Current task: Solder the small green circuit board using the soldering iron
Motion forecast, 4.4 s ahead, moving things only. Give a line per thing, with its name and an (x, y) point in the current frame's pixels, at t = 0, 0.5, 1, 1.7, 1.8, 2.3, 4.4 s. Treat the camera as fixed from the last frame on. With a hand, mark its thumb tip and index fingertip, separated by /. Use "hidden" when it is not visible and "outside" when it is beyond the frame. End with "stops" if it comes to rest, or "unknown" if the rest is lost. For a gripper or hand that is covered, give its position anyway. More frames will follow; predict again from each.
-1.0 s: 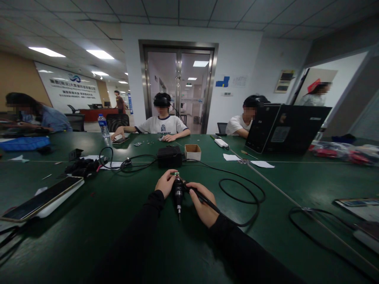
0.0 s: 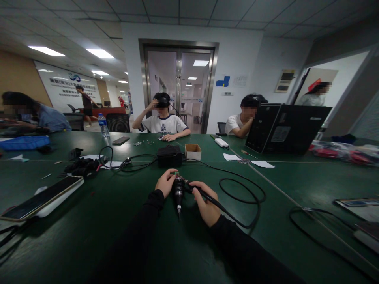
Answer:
black electric screwdriver with small green circuit board: (179, 191) (179, 191) (179, 191) (179, 191) (179, 191) (178, 193) (95, 223)
left hand: (175, 176)/(177, 172) (175, 176)/(177, 171) (175, 176)/(177, 171) (175, 176)/(177, 173) (174, 176)/(176, 173) (177, 175)/(176, 180) (110, 219)/(114, 200)

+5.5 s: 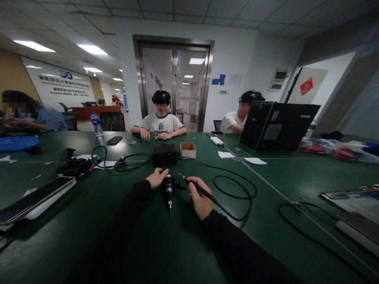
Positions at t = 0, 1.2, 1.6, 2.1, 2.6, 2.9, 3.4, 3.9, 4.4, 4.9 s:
black corded soldering iron: (198, 189) (190, 192) (189, 192) (190, 192) stops
right hand: (191, 183)/(187, 181) (181, 186)/(177, 182) (180, 187)/(175, 183) (182, 187)/(177, 182) stops

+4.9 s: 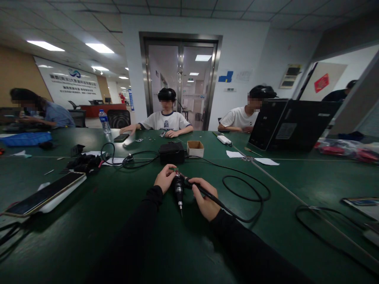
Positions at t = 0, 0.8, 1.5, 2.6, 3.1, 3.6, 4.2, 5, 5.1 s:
black electric screwdriver with small green circuit board: (179, 189) (179, 189) (179, 189) hidden hidden (82, 210) (177, 193) stops
left hand: (175, 173)/(176, 169) (174, 173)/(175, 169) (180, 171)/(176, 177) unknown

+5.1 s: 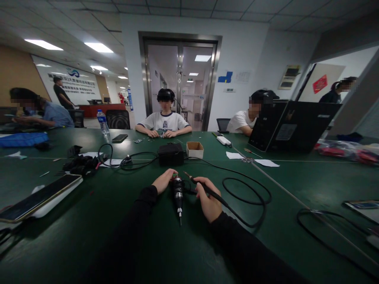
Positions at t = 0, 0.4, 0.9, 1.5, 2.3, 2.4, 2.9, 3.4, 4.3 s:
right hand: (198, 184)/(194, 181) (194, 186)/(189, 183) (192, 188)/(188, 185) (193, 188)/(188, 185) (193, 189)/(187, 186) (193, 189)/(187, 186) (194, 188)/(189, 186) (193, 188)/(188, 186) (197, 186)/(192, 184)

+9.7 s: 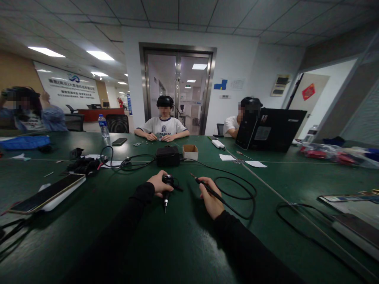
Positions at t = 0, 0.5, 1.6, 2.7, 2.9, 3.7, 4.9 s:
black corded soldering iron: (208, 189) (207, 188) (194, 188) (190, 190) stops
left hand: (173, 189)/(167, 178) (167, 166)/(165, 172) (168, 173)/(169, 171) stops
right hand: (200, 184)/(199, 181) (199, 183)/(198, 180) (186, 182)/(182, 180) (182, 185)/(177, 182) stops

